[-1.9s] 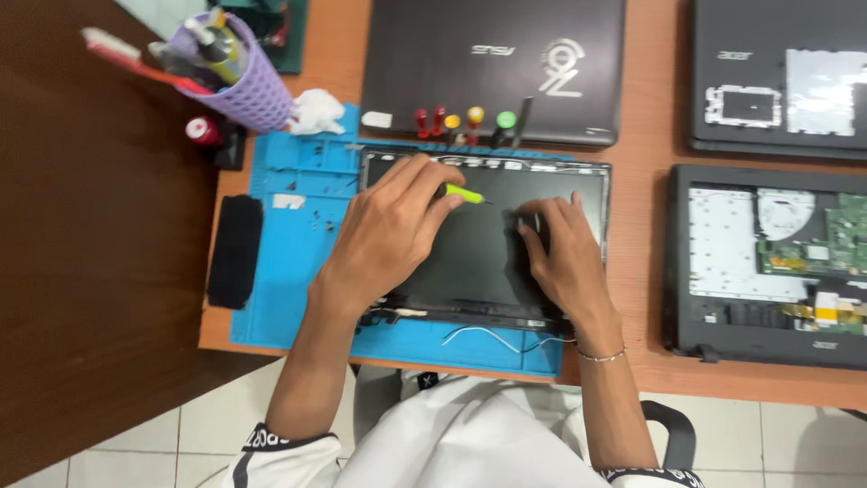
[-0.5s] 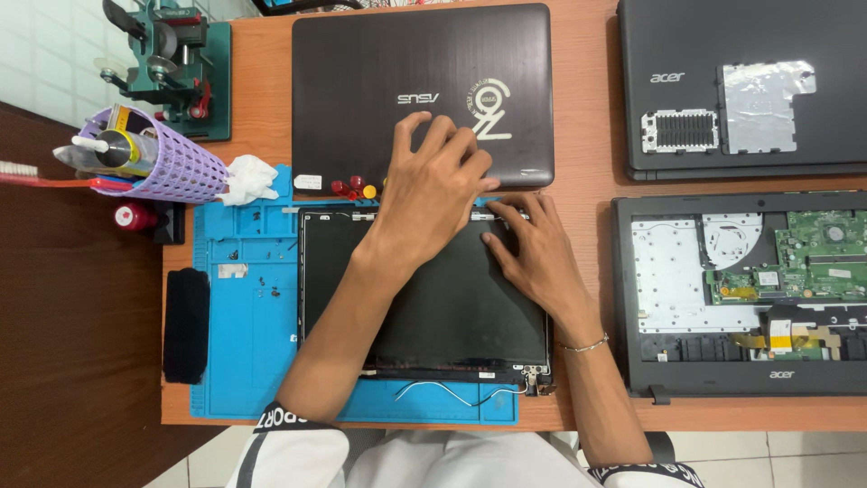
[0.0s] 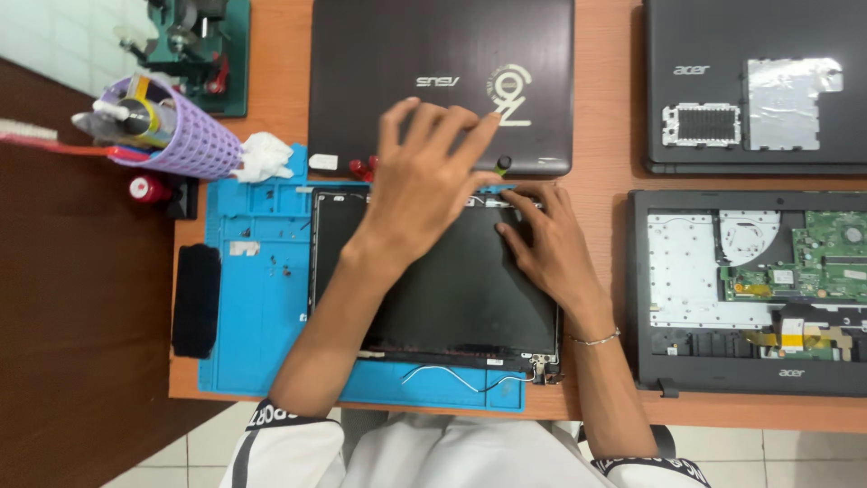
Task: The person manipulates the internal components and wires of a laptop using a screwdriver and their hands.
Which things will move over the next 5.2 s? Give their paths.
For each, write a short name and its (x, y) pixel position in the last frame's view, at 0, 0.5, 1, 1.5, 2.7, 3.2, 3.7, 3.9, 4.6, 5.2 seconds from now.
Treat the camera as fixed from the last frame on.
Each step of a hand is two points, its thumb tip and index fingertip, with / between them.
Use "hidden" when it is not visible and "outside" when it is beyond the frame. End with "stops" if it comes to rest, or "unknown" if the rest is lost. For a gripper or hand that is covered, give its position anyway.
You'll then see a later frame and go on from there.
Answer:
metal hinge with long thin bracket: (314, 271) (314, 271) (314, 271) (314, 271) (316, 265) (448, 238) (658, 278) (718, 298) (733, 307) (725, 305)
left hand: (495, 177)/(490, 121) (298, 283)/(290, 283) (308, 380)/(307, 351) (294, 381)/(295, 365) (257, 392)/(269, 368) (348, 370)/(372, 353) (527, 338)/(570, 340) (605, 331)/(646, 339) (661, 305)/(710, 316) (667, 300)/(718, 307)
right hand: (501, 228)/(504, 191) (457, 274)/(451, 227) (361, 325)/(344, 284) (339, 321)/(329, 286) (295, 304)/(289, 272) (443, 260)/(445, 232) (756, 293)/(841, 264) outside outside outside

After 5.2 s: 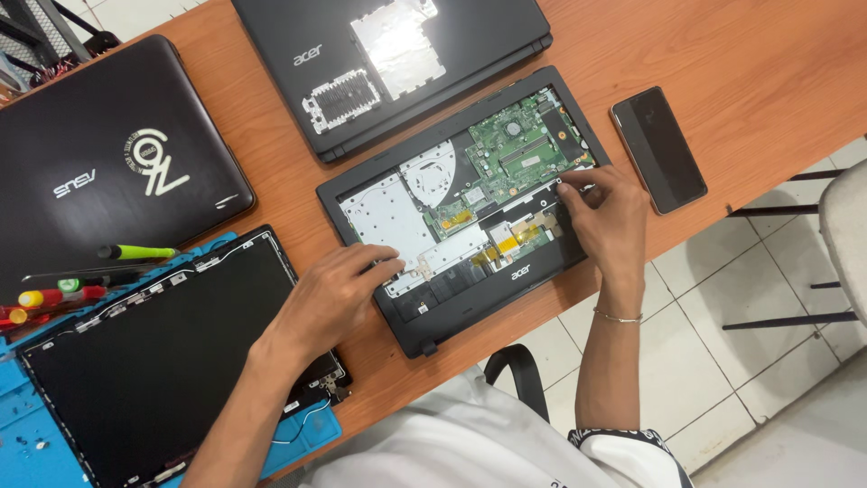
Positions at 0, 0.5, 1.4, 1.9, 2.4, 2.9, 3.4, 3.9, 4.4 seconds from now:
metal hinge with long thin bracket: (485, 225) (471, 221) (485, 190) (485, 190) (485, 190) (485, 190) (485, 190) (485, 190) hidden
left hand: (363, 283)/(397, 264) (362, 280)/(369, 263) (167, 424)/(168, 414) outside outside outside outside outside outside
right hand: (561, 190)/(563, 175) (558, 185)/(565, 182) (303, 331)/(301, 312) (301, 339)/(297, 309) (307, 336)/(303, 309) (294, 342)/(293, 315) (272, 348)/(256, 326) (177, 477)/(154, 452) outside

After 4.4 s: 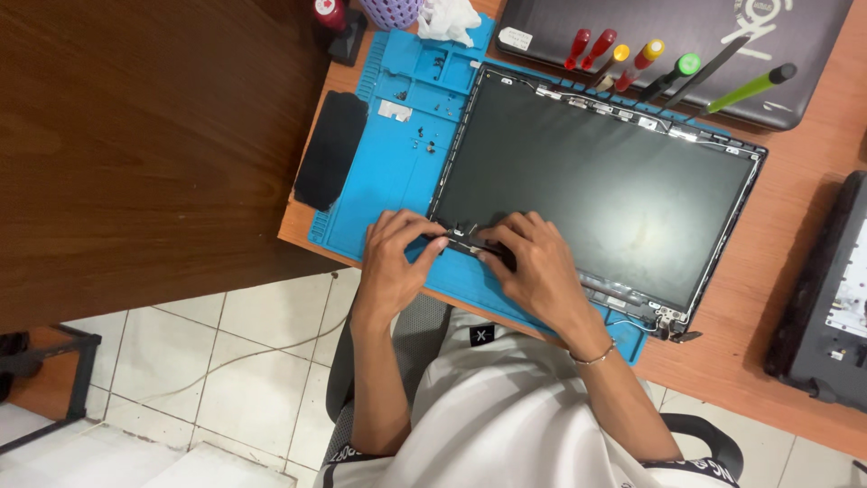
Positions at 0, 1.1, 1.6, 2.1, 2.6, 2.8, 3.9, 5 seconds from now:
left hand: (444, 243)/(441, 234) (452, 236)/(449, 229) (448, 238)/(444, 233) (419, 235)/(423, 226) (421, 226)/(424, 218) (421, 227)/(424, 219) (421, 224)/(424, 216) (437, 217)/(430, 200)
right hand: (482, 257)/(482, 240) (464, 245)/(482, 245) (465, 245)/(480, 248) (466, 261)/(464, 217) (450, 246)/(453, 227) (452, 241)/(457, 228) (455, 237)/(459, 225) (457, 236)/(463, 229)

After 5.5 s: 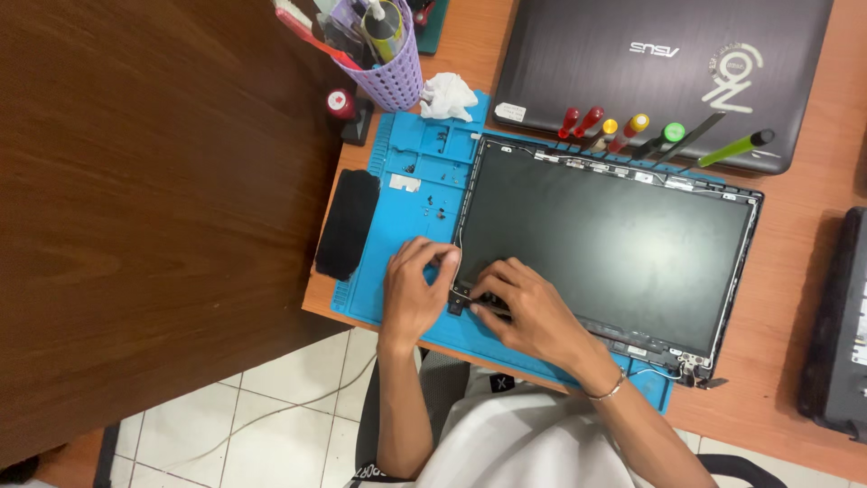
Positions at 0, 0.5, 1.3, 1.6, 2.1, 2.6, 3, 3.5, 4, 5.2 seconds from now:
thin white antenna wire: (465, 211) (461, 208) (466, 213) (463, 213) (477, 201) (481, 196) (474, 198) (472, 198) (475, 197) (463, 220)
left hand: (457, 254)/(455, 252) (468, 249)/(461, 251) (463, 239)/(460, 235) (461, 224)/(458, 225) (473, 205)/(468, 205) (479, 193)/(473, 196) (476, 181)/(468, 190) (474, 169)/(468, 173) (489, 168)/(479, 170) (506, 136)/(497, 141)
right hand: (474, 309)/(476, 297) (477, 323)/(470, 305) (500, 275)/(496, 248) (513, 250)/(514, 216) (514, 248)/(514, 210) (516, 248)/(516, 210) (515, 246)/(515, 207) (514, 246)/(514, 206) (517, 245)/(517, 205) (519, 251)/(518, 211)

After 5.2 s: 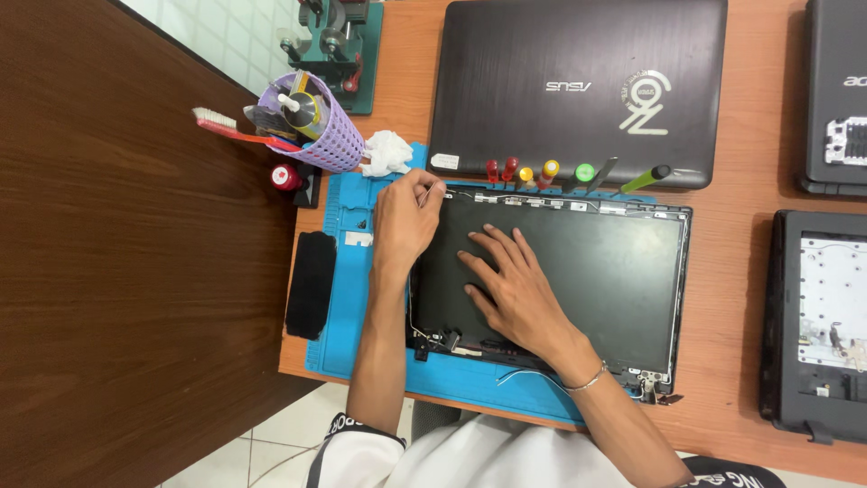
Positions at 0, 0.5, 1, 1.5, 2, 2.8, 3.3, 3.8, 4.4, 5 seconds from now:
thin white antenna wire: (412, 271) (425, 267) (418, 270) (412, 276) (414, 278) (476, 196) (492, 195) (493, 194) (436, 265) (412, 257)
left hand: (440, 184)/(435, 188) (451, 174)/(448, 174) (446, 175)/(447, 173) (450, 187)/(450, 188) (449, 185)/(449, 187) (476, 198)/(470, 194) (491, 204)/(490, 203) (491, 193)/(492, 189) (454, 219)/(451, 216) (408, 261)/(400, 250)
right hand: (470, 292)/(462, 254) (469, 291)/(461, 253) (472, 292)/(464, 255) (473, 292)/(465, 255) (475, 291)/(469, 254) (496, 275)/(501, 238) (499, 274)/(504, 238) (500, 275)/(506, 240) (500, 274)/(505, 239) (464, 318)/(460, 283)

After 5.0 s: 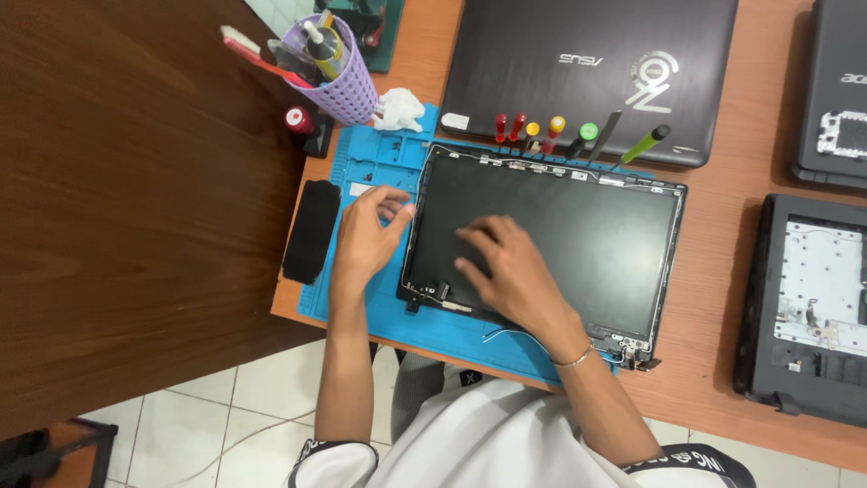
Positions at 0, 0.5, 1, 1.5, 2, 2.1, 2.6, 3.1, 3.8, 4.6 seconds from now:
lime green screwdriver: (641, 148) (641, 148) (641, 148) (641, 148) (641, 148) (641, 148) (640, 149) (640, 150) (407, 262) (405, 279)
thin white antenna wire: (415, 211) (415, 221) (435, 232) (425, 202) (419, 192) stops
left hand: (412, 209)/(405, 198) (410, 224)/(407, 220) (424, 242)/(425, 239) (432, 205)/(419, 209) (621, 158)/(653, 137) (633, 149)/(678, 129) (660, 137)/(653, 113) (620, 136)/(638, 122) (406, 261)/(399, 255) (399, 283)/(396, 273)
right hand: (460, 266)/(461, 232) (444, 298)/(445, 283) (468, 285)/(468, 277) (527, 262)/(531, 252) (632, 216)/(650, 189) (630, 212)/(652, 179) (624, 219)/(650, 181) (617, 221)/(642, 180) (449, 293)/(438, 258) (435, 301)/(437, 288)

